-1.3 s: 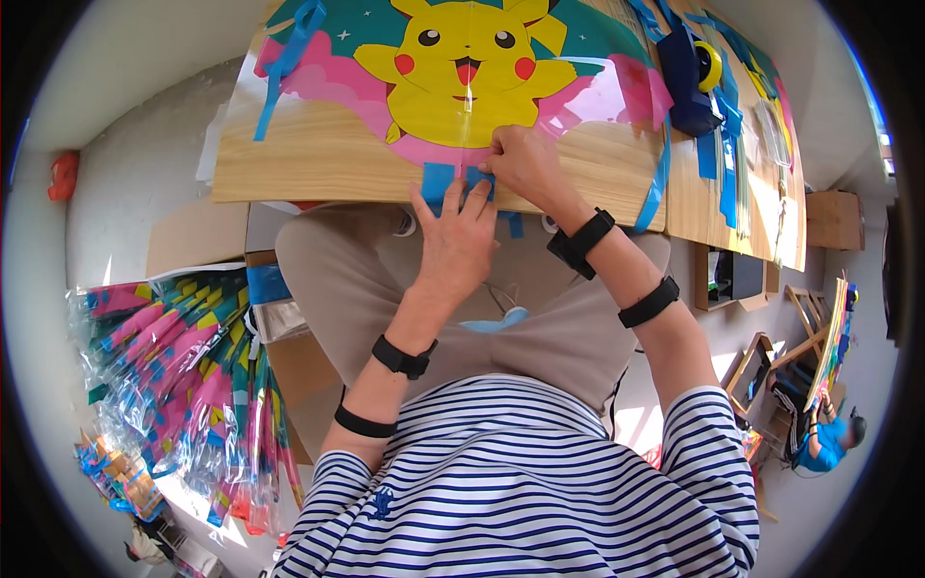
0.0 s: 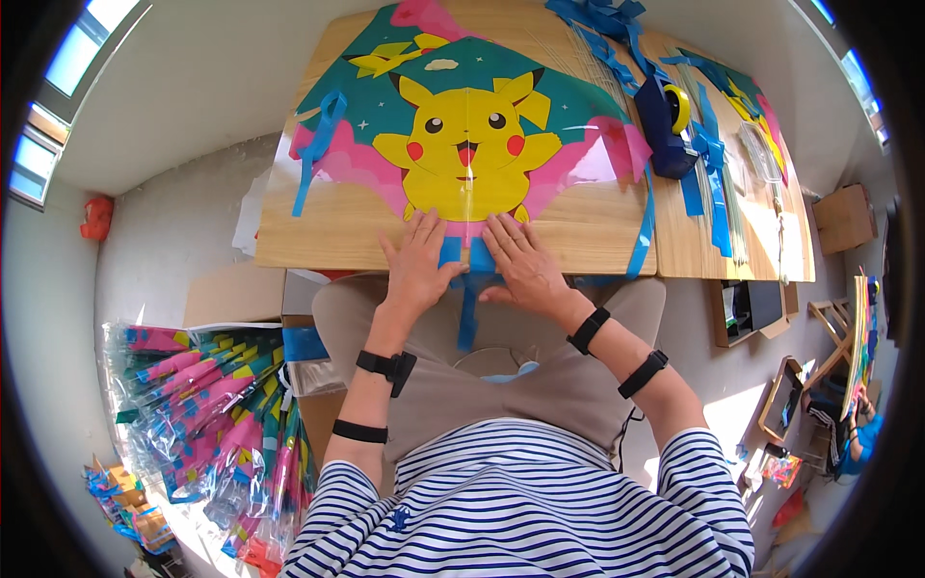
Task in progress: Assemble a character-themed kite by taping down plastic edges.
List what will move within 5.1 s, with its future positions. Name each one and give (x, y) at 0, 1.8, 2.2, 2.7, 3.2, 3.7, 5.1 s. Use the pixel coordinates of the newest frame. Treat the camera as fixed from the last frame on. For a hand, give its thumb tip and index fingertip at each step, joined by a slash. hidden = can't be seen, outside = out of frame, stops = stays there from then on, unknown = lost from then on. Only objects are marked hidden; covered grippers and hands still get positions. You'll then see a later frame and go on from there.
Pikachu kite with blue tails: (465, 144) (488, 190) (483, 188) (335, 237) (365, 313) (379, 320) (383, 361)
left hand: (457, 268)/(442, 223) (466, 354)/(462, 326) (446, 332)/(439, 301) (195, 150)/(182, 78) (193, 194)/(180, 122) (204, 206)/(181, 157) (307, 269)/(273, 235)
right hand: (477, 289)/(490, 230) (484, 139)/(486, 135) (478, 141)/(482, 136) (424, 254)/(424, 251) (509, 318)/(511, 323) (533, 325)/(535, 334) (467, 311)/(485, 321)

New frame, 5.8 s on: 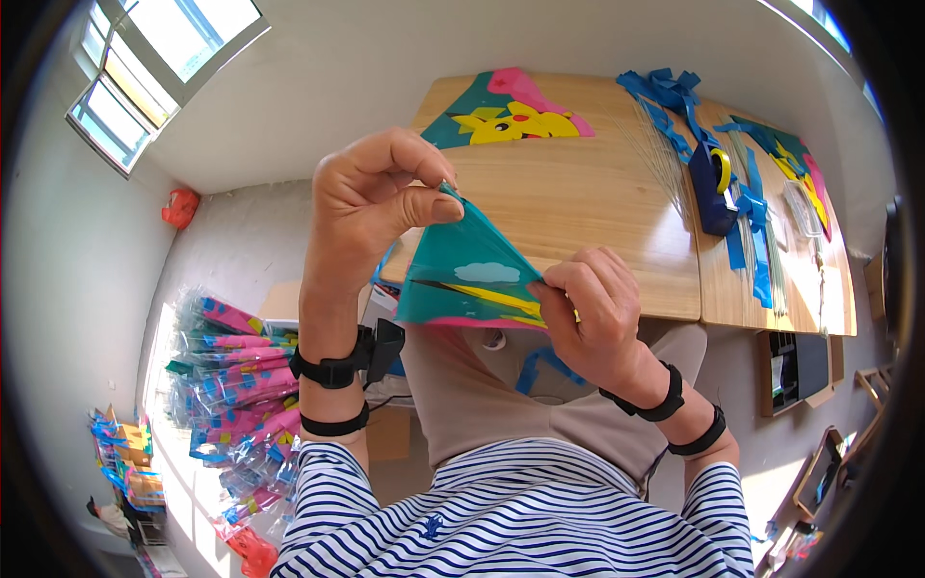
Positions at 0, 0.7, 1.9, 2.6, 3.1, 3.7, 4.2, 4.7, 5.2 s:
Pikachu kite with blue tails: (477, 289) (483, 287) (491, 280) (512, 294) (520, 294) (523, 297) (530, 300) stops
left hand: (460, 206)/(438, 188) (469, 229)/(459, 205) (455, 209)/(443, 192) (465, 206)/(460, 193) (492, 204)/(501, 191) (502, 210)/(499, 200) (501, 215)/(495, 212) stops
right hand: (544, 283)/(555, 289) (545, 285)/(554, 287) (551, 288)/(556, 296) (536, 284)/(557, 241) (523, 215)/(501, 174) (527, 217)/(495, 163) (532, 231)/(529, 212) (536, 227)/(536, 215) (535, 220)/(526, 219)

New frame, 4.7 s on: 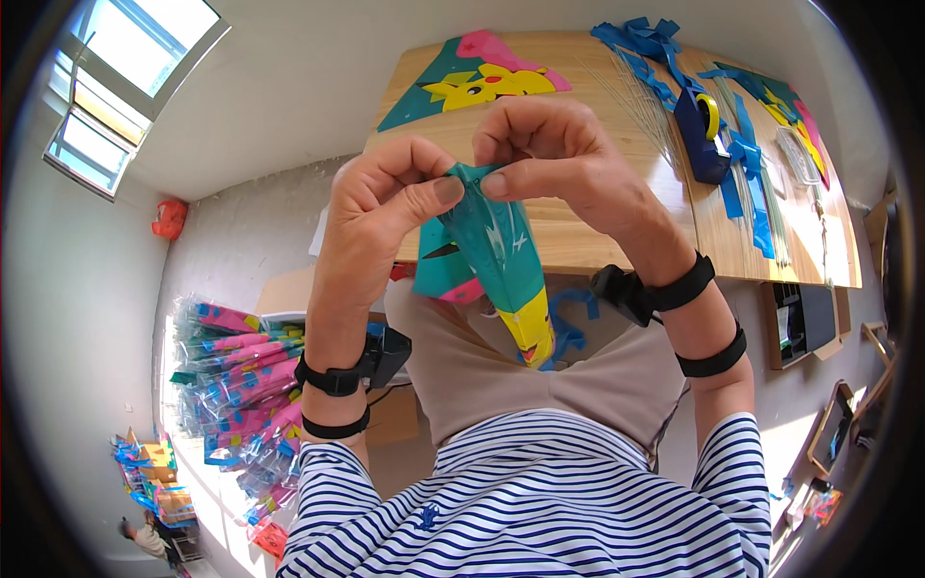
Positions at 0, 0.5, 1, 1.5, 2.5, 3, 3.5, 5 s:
Pikachu kite with blue tails: (500, 269) (504, 271) (506, 273) (507, 274) (512, 280) (513, 283) (502, 282) (457, 265)
left hand: (457, 182)/(452, 181) (455, 185)/(449, 181) (455, 185)/(448, 175) (451, 182)/(443, 178) (451, 197)/(441, 189) (462, 204)/(460, 183) (440, 196)/(431, 176) (427, 180)/(422, 170)
right hand: (495, 187)/(494, 173) (494, 179)/(486, 179) (493, 185)/(481, 183) (490, 192)/(484, 184) (486, 196)/(480, 194) (477, 198)/(470, 187) (481, 235)/(495, 206) (482, 222)/(491, 224)

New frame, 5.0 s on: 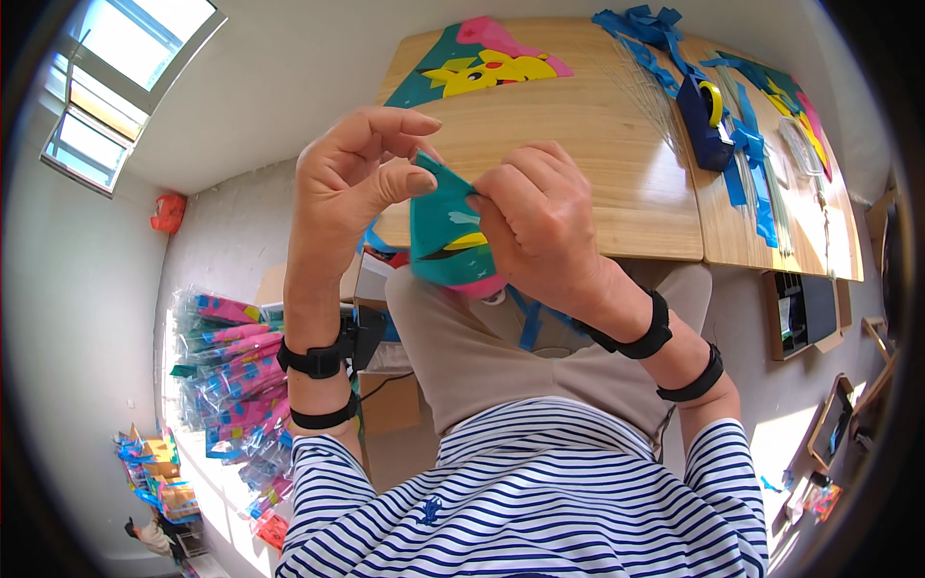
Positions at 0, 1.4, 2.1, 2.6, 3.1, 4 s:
Pikachu kite with blue tails: (462, 246) (487, 195) outside (511, 57) (513, 149) (511, 151)
left hand: (432, 158)/(427, 148) (248, 146)/(239, 149) outside (401, 112)/(402, 104) (411, 203)/(412, 198) (384, 212)/(389, 203)
right hand: (487, 202)/(497, 204) (635, 192)/(639, 192) unknown

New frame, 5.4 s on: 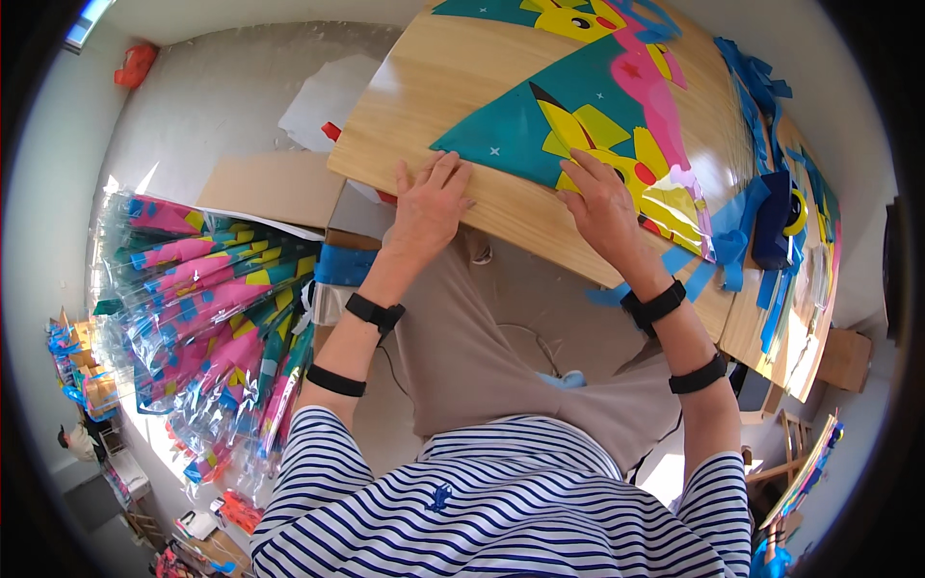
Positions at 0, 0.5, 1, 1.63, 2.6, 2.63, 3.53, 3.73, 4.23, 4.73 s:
Pikachu kite with blue tails: (585, 137) (577, 128) (586, 110) (588, 97) (593, 129) (593, 129) (596, 133) (596, 137) (592, 141) (593, 146)
left hand: (464, 200)/(467, 166) (419, 185)/(422, 163) (452, 149)/(457, 119) (467, 133)/(468, 125) (452, 126)/(458, 127) (452, 126)/(458, 128) (454, 127)/(456, 127) (445, 126)/(444, 118) (455, 130)/(456, 121) (454, 132)/(461, 122)
right hand: (564, 197)/(565, 164) (473, 137)/(462, 131) (481, 121)/(479, 117) (475, 115)/(479, 113) (477, 126)/(477, 131) (477, 126)/(477, 131) (477, 140)/(474, 139) stops

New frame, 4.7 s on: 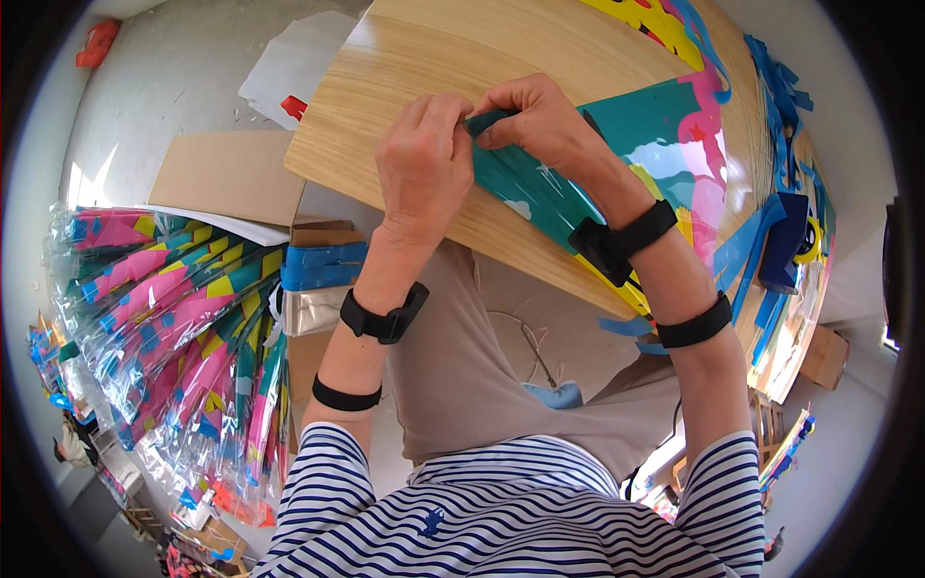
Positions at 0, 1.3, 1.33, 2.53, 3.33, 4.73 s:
Pikachu kite with blue tails: (633, 162) (635, 172) (635, 172) (636, 175) (637, 178) (582, 216)
left hand: (452, 124)/(462, 113) (461, 124)/(459, 109) (461, 124)/(459, 109) (449, 132)/(444, 107) (458, 133)/(461, 129) (468, 135)/(465, 131)
right hand: (485, 143)/(472, 129) (489, 143)/(476, 129) (489, 143)/(475, 129) (486, 139)/(476, 126) (488, 132)/(476, 122) (474, 117)/(473, 120)

